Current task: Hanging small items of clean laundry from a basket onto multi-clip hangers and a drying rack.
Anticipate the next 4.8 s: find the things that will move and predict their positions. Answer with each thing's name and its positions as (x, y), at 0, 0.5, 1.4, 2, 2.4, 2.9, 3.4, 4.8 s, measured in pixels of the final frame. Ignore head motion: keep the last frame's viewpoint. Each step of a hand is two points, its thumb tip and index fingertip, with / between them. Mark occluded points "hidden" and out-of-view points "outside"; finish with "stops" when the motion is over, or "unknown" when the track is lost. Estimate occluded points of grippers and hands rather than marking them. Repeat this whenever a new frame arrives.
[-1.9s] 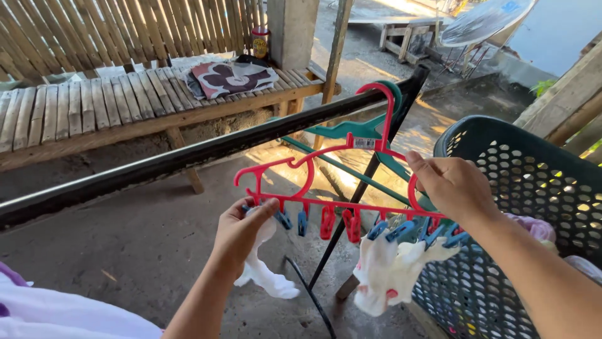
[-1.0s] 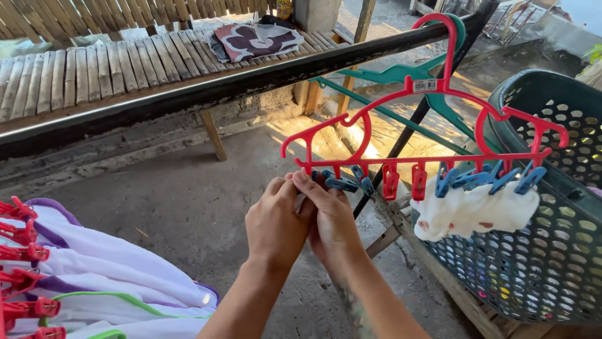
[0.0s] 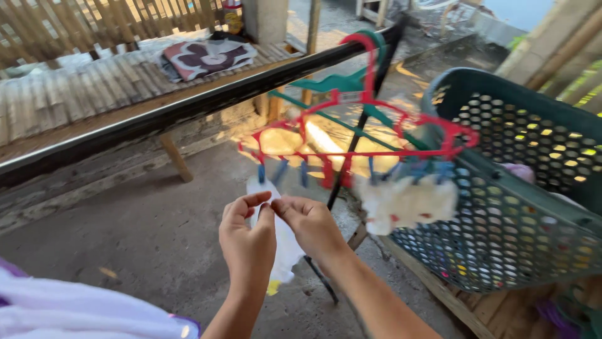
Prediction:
bunch of pale yellow and pink clothes: hidden hidden (485, 192) (464, 194) (462, 181) (506, 122) (470, 170) (495, 175)
left hand: (271, 204)/(272, 198) (508, 131)/(510, 122) (502, 146)/(488, 141) (492, 134)/(478, 130) (500, 121)/(483, 118) (496, 132)/(472, 95) (443, 156)/(433, 145) (517, 81)/(509, 87)
right hand: (283, 196)/(273, 203) (509, 130)/(490, 131) (502, 159)/(502, 160) (462, 221)/(445, 176) (457, 162)/(455, 150) (503, 111)/(509, 101) (467, 160)/(466, 164) (552, 98)/(536, 83)

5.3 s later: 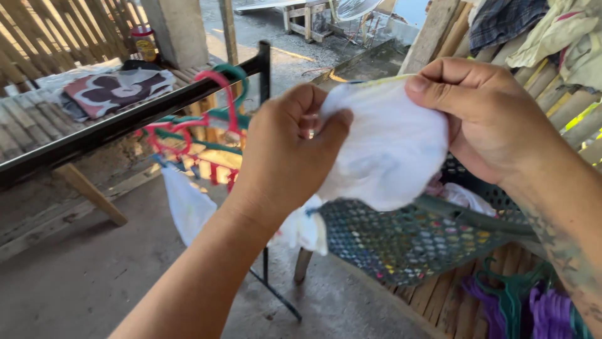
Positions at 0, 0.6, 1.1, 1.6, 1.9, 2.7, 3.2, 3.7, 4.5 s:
red plastic clip hanger: (202, 146) (202, 146) (202, 146) (236, 154) (242, 146) (242, 161) (257, 154) (254, 155) (261, 155)
small white cloth with yellow edge: (386, 141) (239, 210) (176, 277) (199, 271) (184, 252) (205, 271) (221, 295) (212, 289) (202, 287)
left hand: (346, 120)/(338, 119) (23, 124)/(34, 141) (120, 211)/(127, 214) (132, 214)/(136, 216) (133, 209)/(140, 215) (152, 226)/(160, 225) (190, 291)/(195, 289) (162, 245)/(163, 245) outside
right hand: (414, 91)/(404, 95) (289, 282)/(284, 261) (234, 263)/(236, 257) (161, 193)/(176, 176) (173, 169)/(173, 169) (181, 208)/(174, 214) (197, 203)/(192, 213) (195, 207)/(184, 219) (197, 208)/(194, 211)

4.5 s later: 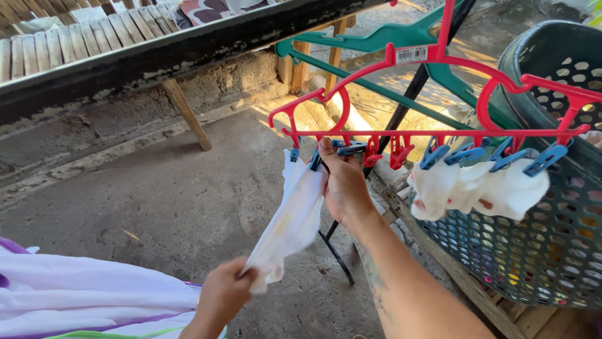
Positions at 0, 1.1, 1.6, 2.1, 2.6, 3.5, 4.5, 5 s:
red plastic clip hanger: (414, 96) (395, 85) (395, 85) (395, 85) (395, 85) (395, 85) (395, 85) (400, 91)
small white cloth with yellow edge: (290, 224) (344, 132) stops
white pineapple-print cloth: hidden outside (512, 281) outside outside outside (556, 176) (283, 203)
left hand: (257, 270)/(255, 271) outside (590, 165)/(584, 164) outside outside outside (321, 89)/(324, 96) (312, 114)/(320, 127)
right hand: (326, 142)/(321, 145) (577, 185)/(577, 197) (509, 265)/(508, 258) (567, 209)/(567, 204) outside outside outside (379, 151)/(379, 132)

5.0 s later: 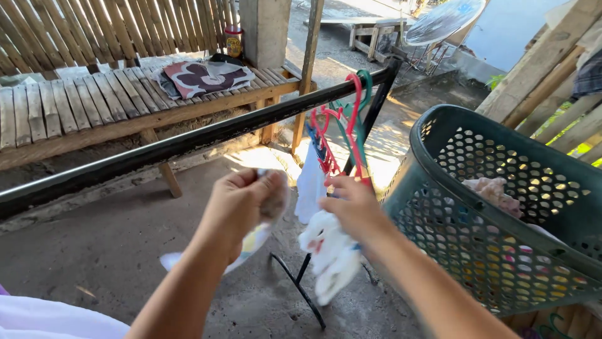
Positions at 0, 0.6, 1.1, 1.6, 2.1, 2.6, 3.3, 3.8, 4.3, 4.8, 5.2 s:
red plastic clip hanger: (339, 155) (341, 155) (335, 151) (331, 153) (328, 156) (327, 162) (338, 154) stops
white pineapple-print cloth: (249, 240) (281, 255) (274, 264) (268, 272) (271, 215) (271, 276) (295, 183) stops
white cloth with pink trim: (554, 241) (554, 241) (554, 241) (554, 241) (554, 241) (554, 241) (554, 241) (554, 241) (518, 231) (573, 178) (566, 196)
left hand: (272, 174)/(279, 182) (280, 187)/(278, 191) (277, 180)/(276, 177) (278, 204)/(277, 195) (276, 205)/(271, 212) (253, 209)/(254, 212) (293, 221)/(289, 206) (538, 164)/(539, 159) (511, 201)/(506, 190) (528, 184)/(518, 187) (530, 100)/(532, 120)
right hand: (324, 200)/(325, 185) (307, 175)/(301, 172) (285, 166)/(277, 171) (276, 182)/(274, 179) (273, 189)/(269, 194) (278, 194)/(278, 200) (308, 219)/(321, 218) (518, 215)/(527, 224) (513, 222)/(503, 213) outside (582, 172)/(560, 173)

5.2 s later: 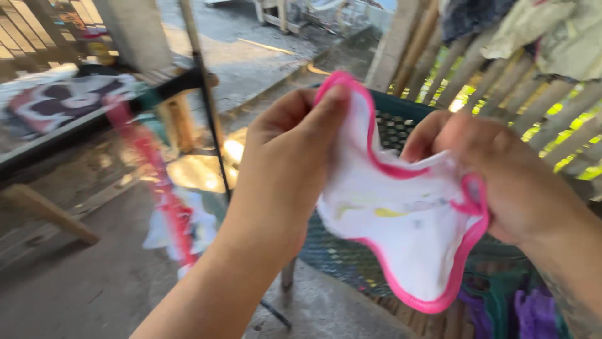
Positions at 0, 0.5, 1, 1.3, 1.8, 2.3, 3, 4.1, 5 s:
red plastic clip hanger: (155, 184) (155, 184) (155, 184) (155, 184) (177, 191) (201, 181) (206, 183) (213, 183) (213, 183)
white cloth with pink trim: (404, 212) outside outside (147, 312) (140, 303) (154, 310) (187, 295) (174, 223) (174, 223)
bunch of pale yellow and pink clothes: (358, 187) (358, 187) (358, 187) (358, 187) (358, 187) (358, 187) (358, 187) (358, 187) (357, 173)
left hand: (331, 90)/(347, 113) outside (97, 303)/(105, 313) (139, 265)/(146, 268) (136, 245)/(143, 246) (136, 259)/(140, 257) (156, 254)/(160, 254) (277, 188)/(283, 173) (345, 130)/(346, 125)
right hand: (439, 155)/(422, 157) outside/(140, 337) (227, 267)/(235, 236) (192, 224)/(211, 212) (163, 226)/(151, 225) (192, 221)/(172, 221) (189, 224)/(191, 225) (299, 223)/(294, 232) (330, 188)/(323, 182)

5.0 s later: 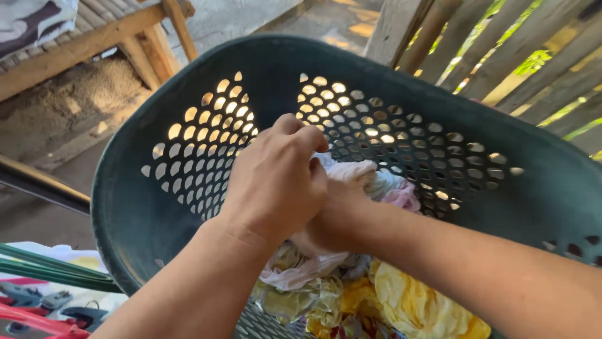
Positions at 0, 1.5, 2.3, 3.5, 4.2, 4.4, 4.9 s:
white cloth with yellow and grey print: hidden hidden (297, 152) (334, 210) (420, 230) outside outside
bunch of pale yellow and pink clothes: (343, 202) (358, 186) (341, 215) (388, 234) stops
left hand: (315, 161)/(319, 150) (278, 146)/(282, 120) (273, 181)/(279, 160) (297, 169)/(298, 139) (362, 145)/(339, 106) unknown
right hand: (294, 240)/(286, 225) (273, 224)/(265, 213) (338, 190)/(311, 171) (344, 159)/(334, 148) (481, 89)/(439, 77) unknown

